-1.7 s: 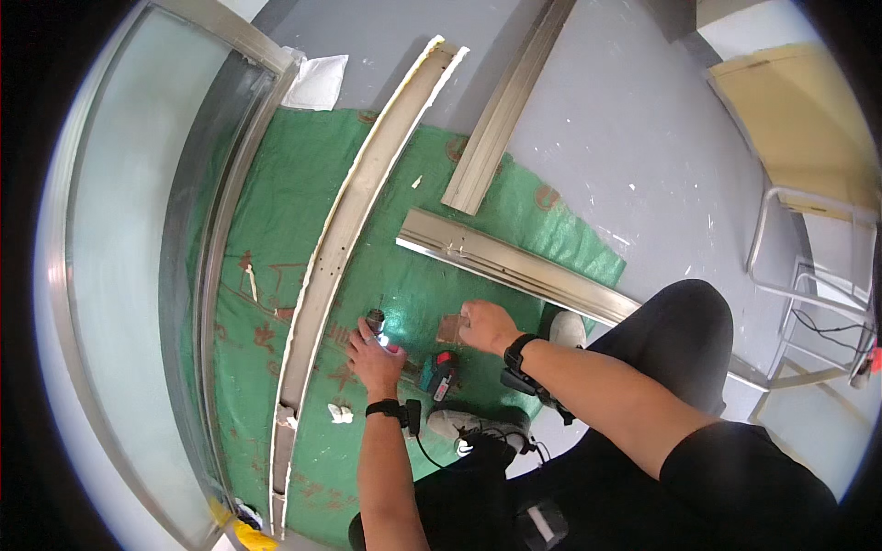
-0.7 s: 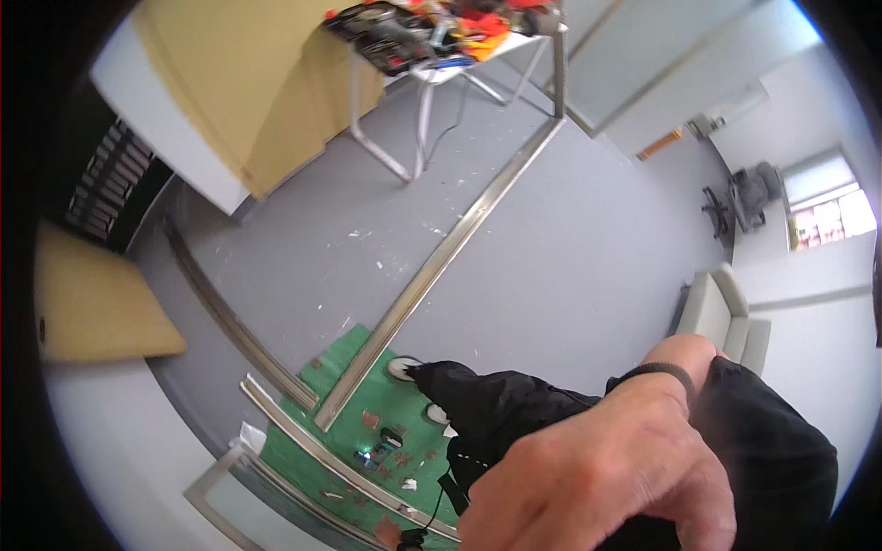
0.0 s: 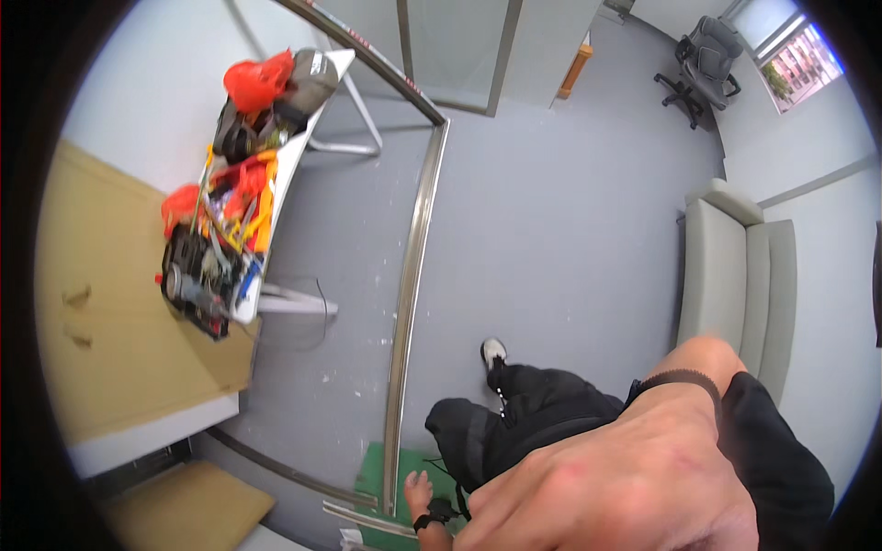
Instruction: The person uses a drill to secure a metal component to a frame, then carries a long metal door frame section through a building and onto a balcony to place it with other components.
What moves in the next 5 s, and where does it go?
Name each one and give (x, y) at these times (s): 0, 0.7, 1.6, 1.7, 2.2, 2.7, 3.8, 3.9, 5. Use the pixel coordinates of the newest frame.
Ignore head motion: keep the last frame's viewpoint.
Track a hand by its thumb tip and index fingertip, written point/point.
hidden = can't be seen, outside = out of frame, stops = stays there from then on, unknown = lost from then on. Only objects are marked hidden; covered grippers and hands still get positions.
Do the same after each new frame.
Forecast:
long silver metal frame rail: (408, 300) (408, 300) (408, 300) (408, 300) (395, 223) (447, 118) (488, 74) (484, 76) (316, 222)
metal frame rail with red and white labels: (365, 52) (365, 52) (316, 52) (317, 48) outside (556, 52) (552, 130) (551, 129) (468, 133)
left hand: (422, 475)/(415, 475) (326, 107)/(310, 112) (682, 194)/(683, 200) (674, 196)/(675, 201) (506, 236)/(493, 260) (512, 220)/(498, 233) (441, 200)/(436, 209) (443, 207)/(442, 203) (332, 218)/(325, 222)

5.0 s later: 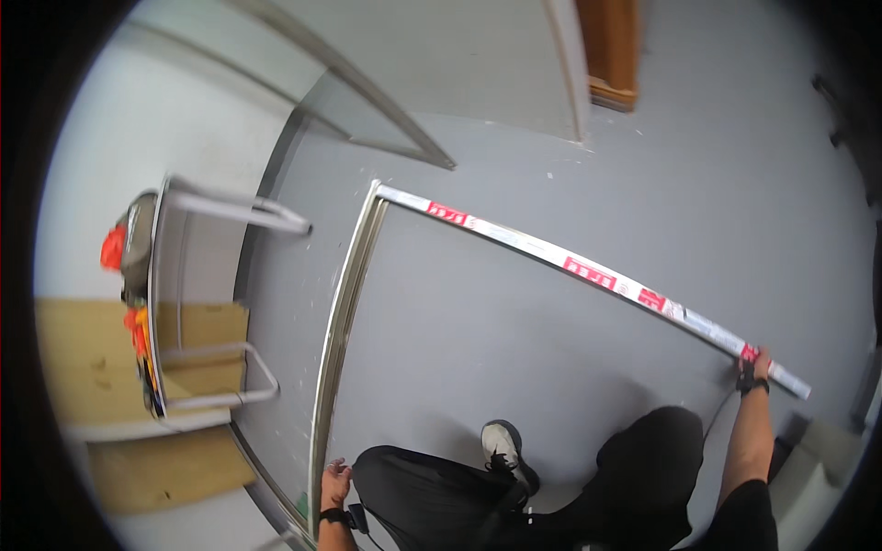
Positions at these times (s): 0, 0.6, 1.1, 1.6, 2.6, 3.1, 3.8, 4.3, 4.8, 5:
teal and red cordless drill: outside outside outside outside outside outside outside outside (170, 492) (144, 444)
long silver metal frame rail: (325, 399) (328, 421) stops
metal frame rail with red and white labels: (593, 273) (559, 261) stops
left hand: (328, 458)/(323, 449) outside outside outside outside outside outside outside (175, 500)/(166, 480) (152, 457)/(145, 433)
right hand: (749, 344)/(741, 350) (691, 415)/(694, 405) outside outside outside outside outside outside outside outside

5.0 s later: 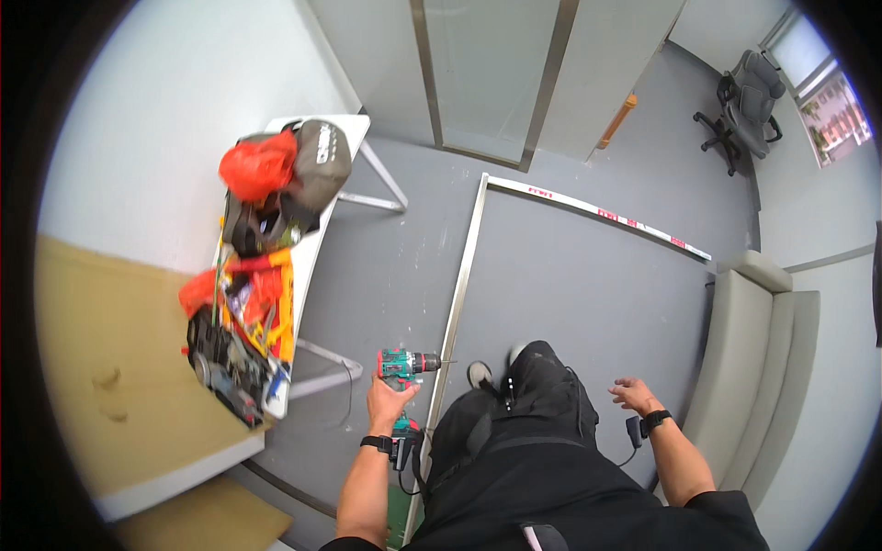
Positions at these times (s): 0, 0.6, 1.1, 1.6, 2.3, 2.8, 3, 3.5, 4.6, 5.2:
teal and red cordless drill: (400, 379) (429, 163) (435, 171) (443, 180) stops
left hand: (418, 387)/(388, 372) (438, 166)/(419, 161) (440, 173)/(428, 173) (451, 186)/(438, 189) stops
right hand: (611, 389)/(616, 383) (545, 192)/(551, 199) (524, 191)/(532, 188) (505, 194)/(512, 182) (501, 191)/(505, 185) stops

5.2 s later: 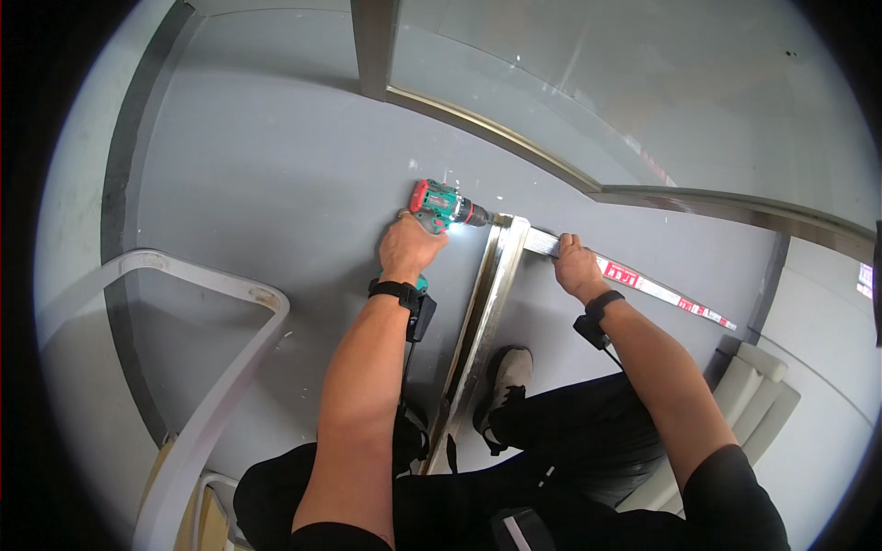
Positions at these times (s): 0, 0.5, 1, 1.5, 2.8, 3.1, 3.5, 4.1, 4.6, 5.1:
teal and red cordless drill: (434, 220) (420, 230) (437, 229) (436, 243) (470, 226) (460, 231) (486, 239) stops
long silver metal frame rail: (471, 347) (471, 347) (469, 354) (483, 356) (509, 319) (511, 322) (527, 327) (515, 319) stops
left hand: (442, 236)/(413, 227) (434, 246)/(401, 236) (449, 246)/(414, 234) (444, 257)/(413, 249) (462, 249)/(439, 224) (452, 257)/(430, 229) (490, 261)/(455, 238) (483, 260)/(451, 234) (476, 256)/(449, 228) (476, 262)/(451, 230)
right hand: (556, 258)/(565, 244) (558, 261)/(568, 243) (516, 250)/(555, 231) (525, 259)/(563, 240) (546, 268)/(572, 244) (551, 271)/(577, 248) (561, 278)/(585, 249) (551, 272)/(575, 245) stops

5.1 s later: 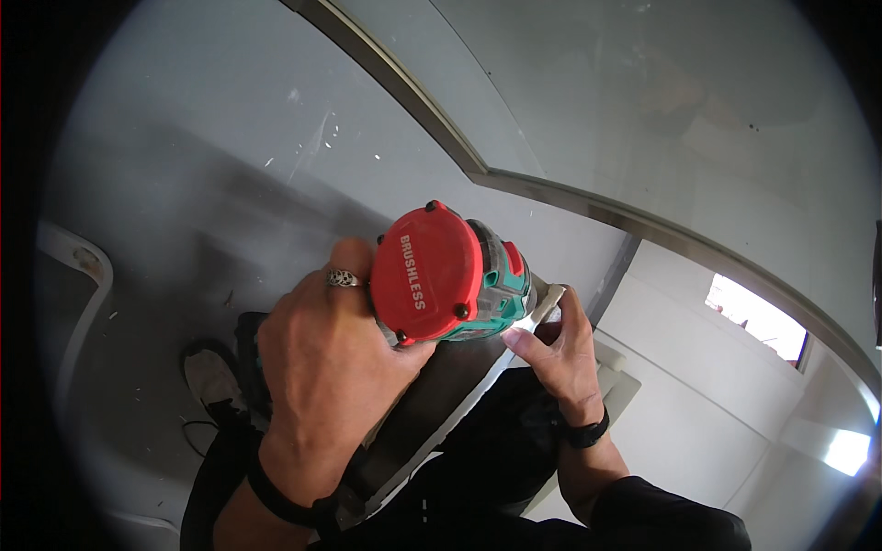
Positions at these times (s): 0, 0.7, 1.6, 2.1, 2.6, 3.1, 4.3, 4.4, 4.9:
teal and red cordless drill: (438, 287) (467, 314) (459, 275) (445, 264) (364, 232) (334, 219) (242, 206) (254, 206) (249, 243)
long silver metal frame rail: (444, 399) (429, 414) (442, 395) (439, 389) (392, 376) (369, 376) (359, 368) (359, 368) (355, 385)
metal frame rail with red and white labels: hidden hidden hidden hidden (567, 319) (590, 336) (582, 325) stops
left hand: (404, 325)/(371, 265) (426, 308)/(385, 271) (413, 326)/(379, 264) (400, 314)/(363, 251) (359, 264)/(309, 218) (341, 253)/(287, 208) (278, 232)/(229, 220) (278, 226)/(230, 218) (416, 290)/(383, 254)
right hand: (510, 336)/(538, 284) (508, 333)/(536, 281) (505, 330)/(533, 284) (502, 325)/(531, 277) (464, 293)/(504, 269) (432, 273)/(471, 246) (437, 265)/(451, 230) (447, 261)/(455, 226) (445, 258)/(443, 238)

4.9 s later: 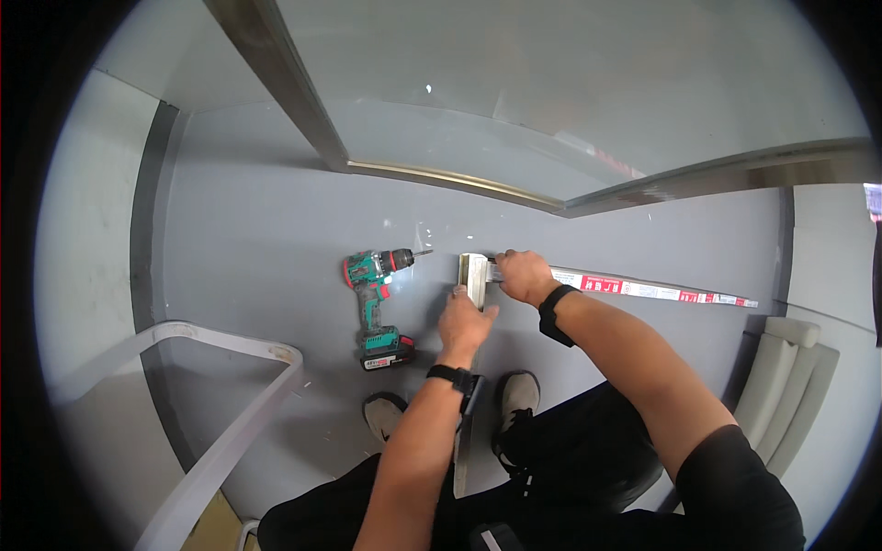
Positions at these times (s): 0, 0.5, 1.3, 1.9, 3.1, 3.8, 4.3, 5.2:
long silver metal frame rail: (464, 379) (463, 373) (469, 385) (467, 369) (485, 378) (479, 382) (466, 377) (460, 380)
left hand: (485, 306)/(459, 289) (482, 306)/(459, 293) (482, 309)/(460, 293) (478, 296)/(461, 291) (456, 275)/(455, 271) (492, 277)/(480, 268) (484, 287)/(475, 274) (469, 290)/(464, 276)
right hand: (508, 281)/(505, 269) (510, 277)/(507, 269) (527, 279)/(525, 272) (516, 287)/(514, 281) (502, 313)/(495, 307) (485, 318)/(484, 306) (491, 275)/(485, 278) (476, 309)/(469, 304)

